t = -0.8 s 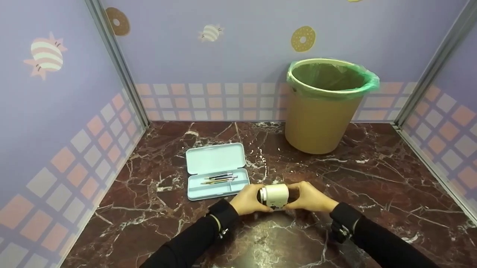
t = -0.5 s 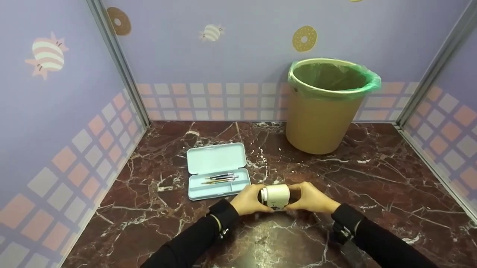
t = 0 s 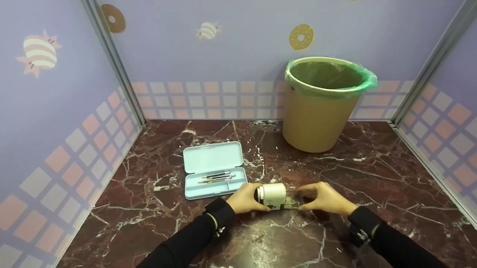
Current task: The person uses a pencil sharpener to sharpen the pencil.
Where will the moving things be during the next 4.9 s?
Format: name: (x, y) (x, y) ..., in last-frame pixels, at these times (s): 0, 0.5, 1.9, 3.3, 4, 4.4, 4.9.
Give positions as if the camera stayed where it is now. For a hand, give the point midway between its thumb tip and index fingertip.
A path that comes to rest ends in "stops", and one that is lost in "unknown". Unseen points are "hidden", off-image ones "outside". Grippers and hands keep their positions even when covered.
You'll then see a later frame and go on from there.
clear plastic shavings drawer: (291, 201) (305, 200) (359, 75) hidden hidden (335, 77) (353, 74)
right hand: (294, 196) (309, 198) (359, 75) (328, 70) (330, 73) (343, 68) (349, 73)

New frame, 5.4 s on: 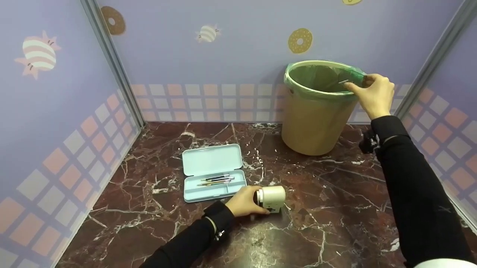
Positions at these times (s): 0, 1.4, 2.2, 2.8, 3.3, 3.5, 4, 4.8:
clear plastic shavings drawer: (350, 80) (307, 184) (292, 205) (288, 204) (284, 205) (283, 206) hidden hidden
right hand: (351, 77) (309, 182) (293, 199) (289, 199) (280, 199) (279, 199) (276, 200) (273, 199)

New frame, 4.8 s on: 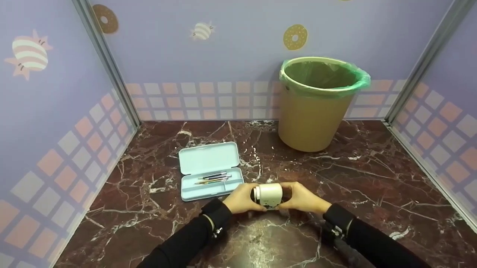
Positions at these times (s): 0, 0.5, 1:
white pencil sharpener: (269, 195) (282, 192) (330, 176)
left hand: (263, 199) (261, 189) (243, 154)
right hand: (270, 196) (286, 193) (331, 181)

